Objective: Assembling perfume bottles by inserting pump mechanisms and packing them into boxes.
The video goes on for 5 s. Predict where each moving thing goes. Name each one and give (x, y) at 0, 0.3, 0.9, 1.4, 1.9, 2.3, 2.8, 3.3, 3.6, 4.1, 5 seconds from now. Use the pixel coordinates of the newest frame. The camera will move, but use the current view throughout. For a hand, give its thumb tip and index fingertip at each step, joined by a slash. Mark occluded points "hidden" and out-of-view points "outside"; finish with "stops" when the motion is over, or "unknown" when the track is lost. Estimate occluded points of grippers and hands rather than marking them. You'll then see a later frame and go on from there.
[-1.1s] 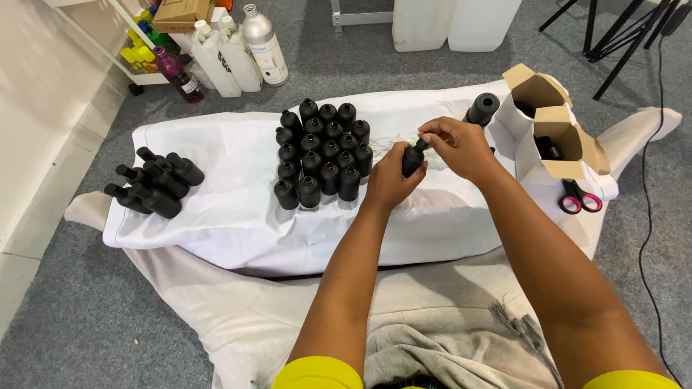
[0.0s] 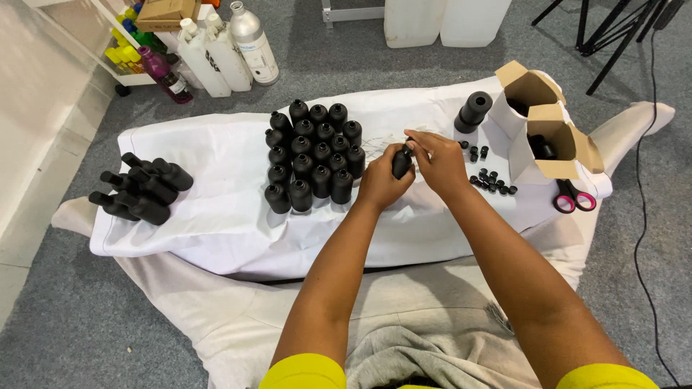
left hand: (413, 170)/(404, 152) (413, 171)/(404, 150) (420, 172)/(411, 153) (424, 166)/(416, 156) (422, 169)/(412, 159) (419, 168)/(412, 159) (421, 175)/(414, 162) (420, 174)/(413, 159) (421, 179)/(417, 164) (425, 177)/(417, 159) (424, 173)/(414, 163)
right hand: (410, 143)/(405, 134) (410, 143)/(406, 135) (423, 137)/(421, 137) (417, 139)/(428, 147) (412, 137)/(435, 151) (416, 151)/(418, 146) (409, 141)/(430, 157) (415, 135)/(428, 160) (414, 141)/(429, 153) (412, 146)/(423, 154) (415, 135)/(430, 157)

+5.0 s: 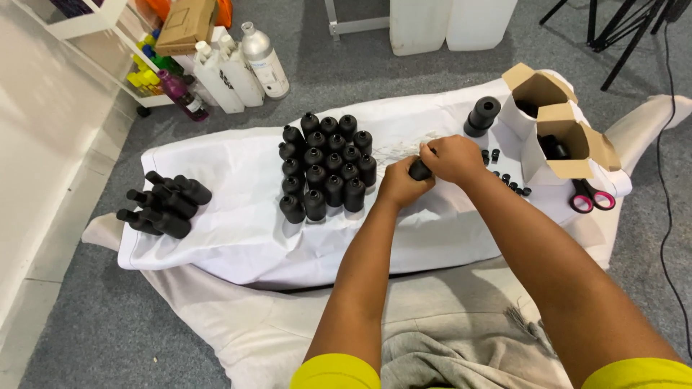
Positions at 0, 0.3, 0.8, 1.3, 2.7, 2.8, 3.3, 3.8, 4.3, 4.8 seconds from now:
left hand: (436, 181)/(426, 170) (436, 181)/(426, 169) (435, 183)/(426, 170) (438, 182)/(430, 170) (438, 173)/(426, 161) (435, 171)/(425, 161) (438, 174)/(426, 162) (436, 172)/(425, 162) (431, 168)/(422, 160) (431, 163)/(417, 152)
right hand: (425, 144)/(441, 164) (433, 149)/(444, 169) (427, 151)/(434, 161) (423, 157)/(441, 167) (428, 154)/(443, 154) (426, 159)/(433, 153) (432, 156)/(438, 153) (425, 153)/(444, 170) (440, 151)/(434, 168) (440, 155)/(432, 157)

